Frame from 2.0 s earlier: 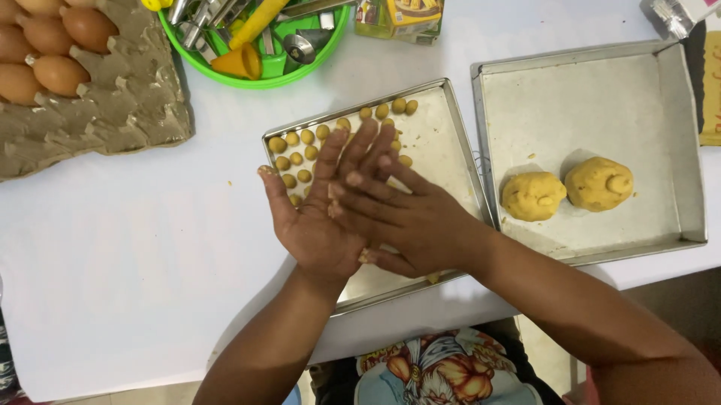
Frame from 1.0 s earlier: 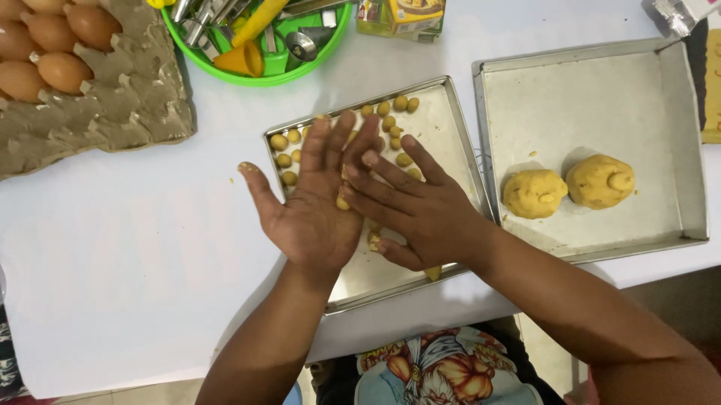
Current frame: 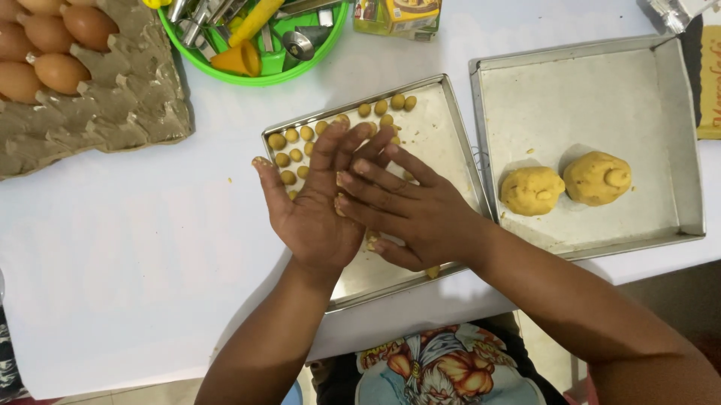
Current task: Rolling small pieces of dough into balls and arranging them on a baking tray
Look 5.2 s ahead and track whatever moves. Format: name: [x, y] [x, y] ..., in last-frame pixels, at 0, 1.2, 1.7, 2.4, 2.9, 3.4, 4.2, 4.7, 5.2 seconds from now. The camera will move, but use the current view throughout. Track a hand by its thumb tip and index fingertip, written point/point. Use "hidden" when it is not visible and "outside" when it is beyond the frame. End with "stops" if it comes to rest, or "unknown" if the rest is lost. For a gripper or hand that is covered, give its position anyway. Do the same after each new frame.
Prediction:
left hand: [257, 164]/[344, 126] [259, 163]/[341, 128] [263, 162]/[345, 127] [260, 166]/[343, 131] [261, 163]/[342, 131] [264, 162]/[347, 129] [251, 164]/[329, 127] [256, 161]/[334, 126] [264, 158]/[344, 128]
right hand: [371, 242]/[338, 205] [377, 255]/[338, 223] [374, 250]/[338, 215] [369, 235]/[341, 210] [370, 232]/[341, 208] [370, 225]/[344, 203] stops

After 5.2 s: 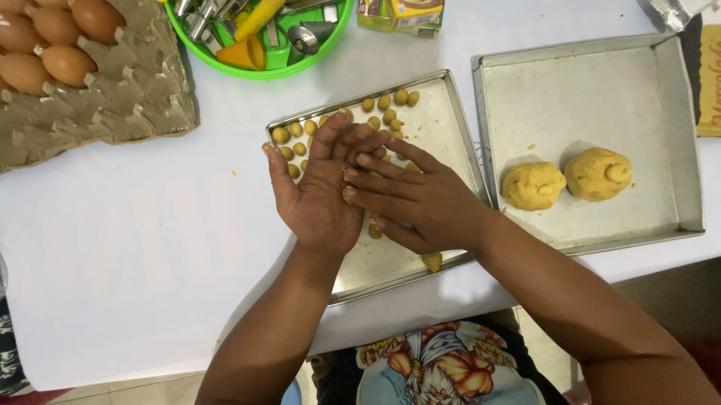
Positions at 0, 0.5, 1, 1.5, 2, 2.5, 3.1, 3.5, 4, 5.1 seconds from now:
small yellow dough ball: [347, 195] [349, 197] [352, 197] [357, 196] [343, 190] hidden hidden hidden hidden [429, 125]
left hand: [269, 150]/[348, 120] [276, 151]/[354, 126] [283, 148]/[357, 130] [289, 155]/[367, 148] [260, 160]/[332, 112] [274, 151]/[349, 114] [256, 147]/[333, 106] [253, 143]/[323, 101] [277, 145]/[373, 112] [155, 163]/[204, 91]
right hand: [372, 217]/[347, 195] [373, 218]/[349, 196] [375, 217]/[352, 194] [380, 210]/[359, 189] [368, 229]/[339, 177] [360, 227]/[339, 181] [363, 234]/[336, 194] [370, 248]/[336, 209] [369, 196]/[368, 184] [420, 134]/[427, 118]

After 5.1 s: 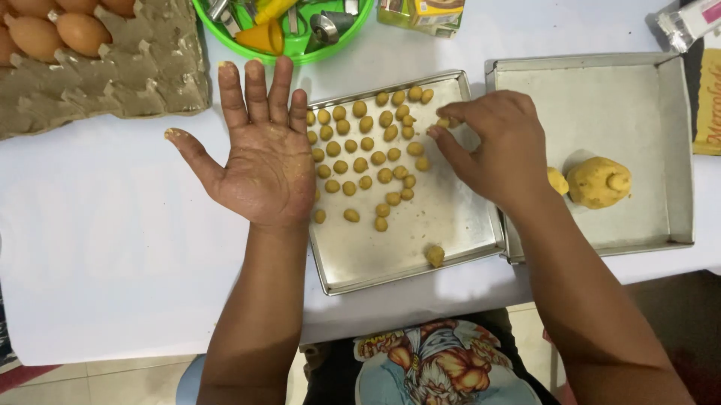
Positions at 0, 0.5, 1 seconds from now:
small yellow dough ball: [444, 123] [403, 165] [365, 205]
right hand: [434, 131]/[443, 115] [408, 183]/[396, 164] [372, 207]/[371, 197]

